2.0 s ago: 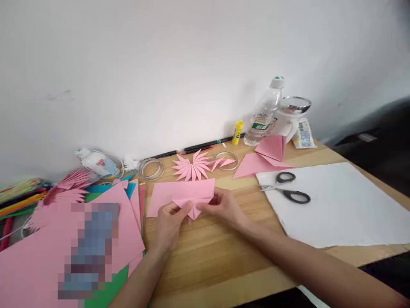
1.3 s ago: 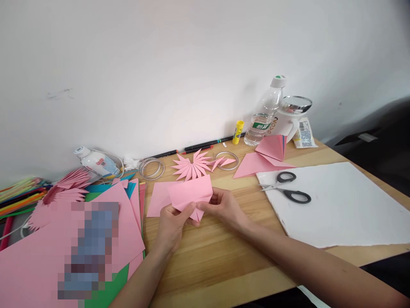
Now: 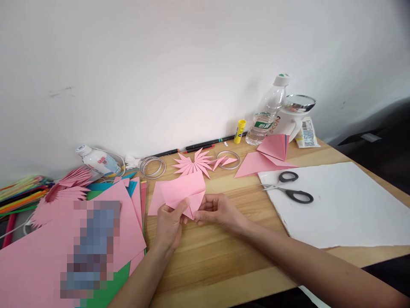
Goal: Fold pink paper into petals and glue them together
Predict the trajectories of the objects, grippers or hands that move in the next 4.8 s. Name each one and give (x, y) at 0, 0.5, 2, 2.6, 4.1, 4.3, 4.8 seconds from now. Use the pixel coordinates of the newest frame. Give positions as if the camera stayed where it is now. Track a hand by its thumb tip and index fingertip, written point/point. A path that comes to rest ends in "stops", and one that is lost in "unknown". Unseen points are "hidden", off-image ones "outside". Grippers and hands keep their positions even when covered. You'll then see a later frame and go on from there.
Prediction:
pink paper square with folded corners: (185, 192) (184, 191) (187, 193) (190, 194) (185, 192) (191, 195) (203, 201)
left hand: (193, 200)/(189, 203) (193, 198)/(189, 206) (195, 202)/(193, 207) (194, 204)/(194, 213) (193, 202)/(189, 205) (197, 202)/(191, 200) (198, 206)/(200, 203)
right hand: (197, 220)/(197, 214) (195, 220)/(198, 213) (193, 216)/(197, 212) (194, 212)/(197, 211) (202, 202)/(202, 199) (209, 201)/(198, 199) (213, 209)/(204, 199)

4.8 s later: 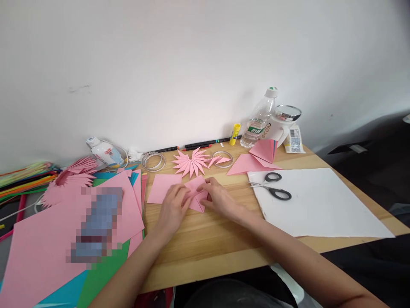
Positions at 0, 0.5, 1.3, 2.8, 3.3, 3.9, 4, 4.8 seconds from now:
left hand: (191, 196)/(193, 194) (199, 205)/(196, 203) (195, 201)/(199, 204) (194, 200)/(198, 204) (194, 200)/(197, 204) (196, 201)/(200, 205) (197, 201)/(200, 204) (205, 211)/(199, 207)
right hand: (204, 201)/(197, 192) (206, 203)/(200, 199) (201, 200)/(201, 203) (200, 197)/(199, 200) (200, 197)/(199, 200) (201, 197)/(200, 200) (201, 197)/(200, 200) (201, 205)/(203, 204)

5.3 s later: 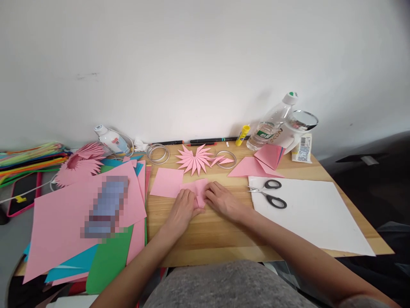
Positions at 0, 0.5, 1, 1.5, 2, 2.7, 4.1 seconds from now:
left hand: (202, 210)/(197, 205) (204, 210)/(197, 204) (194, 208)/(198, 206) (194, 209)/(197, 206) (194, 204)/(194, 197) (193, 200)/(197, 191) (199, 201)/(203, 196)
right hand: (206, 200)/(205, 201) (209, 194)/(209, 195) (218, 200)/(216, 203) (201, 200)/(192, 198) (214, 191)/(207, 189) (207, 208)/(204, 210) (210, 220)/(200, 208)

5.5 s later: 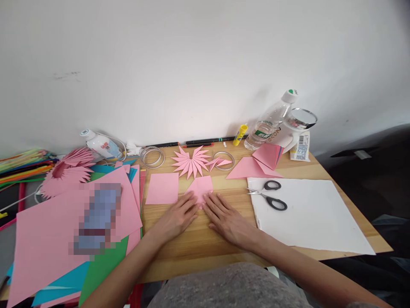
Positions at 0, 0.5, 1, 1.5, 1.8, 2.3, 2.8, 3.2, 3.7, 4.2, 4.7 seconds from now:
pink paper square with folded corners: (200, 191) (200, 191) (200, 191) (199, 190) (200, 190) (199, 190) (199, 191) (199, 191) (203, 201) stops
left hand: (196, 215)/(201, 206) (196, 215)/(201, 206) (198, 219)/(201, 207) (195, 219)/(201, 210) (194, 217)/(200, 210) (198, 222)/(199, 211) (197, 223)/(201, 212) (198, 224)/(201, 213) (195, 217)/(194, 217) (196, 208)/(200, 203) (197, 220)/(199, 201)
right hand: (210, 222)/(201, 205) (210, 223)/(202, 205) (210, 223)/(202, 206) (207, 223)/(203, 205) (208, 215)/(205, 207) (205, 205)/(204, 205) (209, 196)/(209, 198) (214, 187)/(211, 188) (214, 203)/(208, 198) (215, 223)/(205, 213) (217, 212)/(202, 208)

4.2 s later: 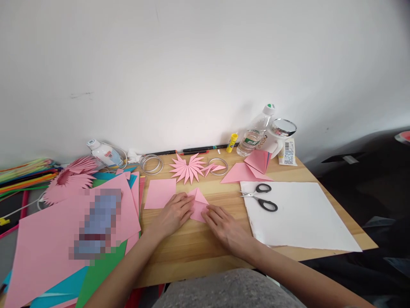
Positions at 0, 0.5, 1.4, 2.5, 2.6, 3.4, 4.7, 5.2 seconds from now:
left hand: (193, 211)/(197, 206) (194, 223)/(196, 205) (190, 211)/(194, 200) (187, 208)/(195, 202) (185, 208)/(193, 201) (187, 218)/(195, 209) (190, 221)/(198, 209) (187, 220)/(197, 209)
right hand: (211, 225)/(201, 215) (213, 214)/(199, 210) (203, 207)/(203, 206) (201, 207)/(199, 209) (201, 207)/(200, 209) (206, 205)/(203, 206) (200, 231)/(197, 210) (204, 231)/(196, 212)

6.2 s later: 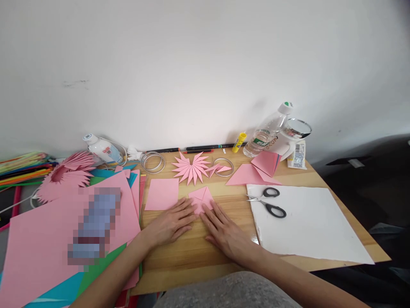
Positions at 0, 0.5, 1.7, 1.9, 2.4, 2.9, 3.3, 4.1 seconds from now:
left hand: (190, 228)/(202, 216) (192, 228)/(201, 215) (194, 229)/(203, 216) (194, 228)/(203, 214) (193, 228)/(203, 213) (195, 228)/(202, 217) (199, 227)/(205, 215) (199, 226)/(201, 219)
right hand: (207, 235)/(200, 215) (206, 235)/(200, 215) (208, 237)/(202, 211) (209, 237)/(202, 211) (209, 238)/(202, 212) (210, 238)/(202, 212) (212, 231)/(203, 211) (223, 216)/(212, 214)

